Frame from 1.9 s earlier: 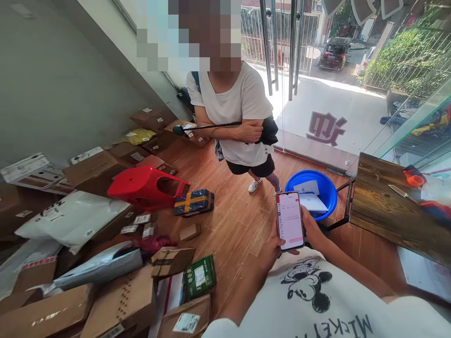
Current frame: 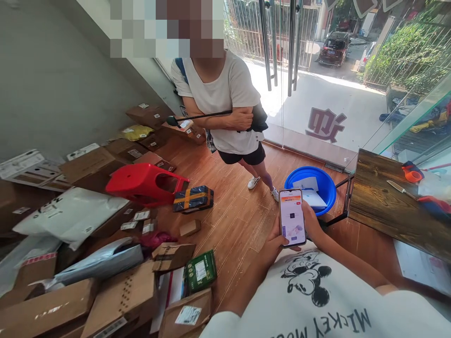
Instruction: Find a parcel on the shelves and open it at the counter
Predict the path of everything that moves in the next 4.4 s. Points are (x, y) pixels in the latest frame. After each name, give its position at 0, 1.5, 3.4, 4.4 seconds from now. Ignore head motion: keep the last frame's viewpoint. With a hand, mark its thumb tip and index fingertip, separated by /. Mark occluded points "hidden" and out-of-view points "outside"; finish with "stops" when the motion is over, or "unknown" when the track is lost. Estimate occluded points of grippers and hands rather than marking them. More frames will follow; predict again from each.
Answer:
smartphone: (292, 218) (279, 216) (254, 227) (231, 245)
left hand: (287, 245)/(283, 205) (274, 240)/(274, 204) (249, 258)/(251, 216) (227, 283)/(230, 223)
right hand: (300, 202)/(291, 203) (283, 211)/(278, 207) (268, 238)/(264, 213) (242, 251)/(239, 219)

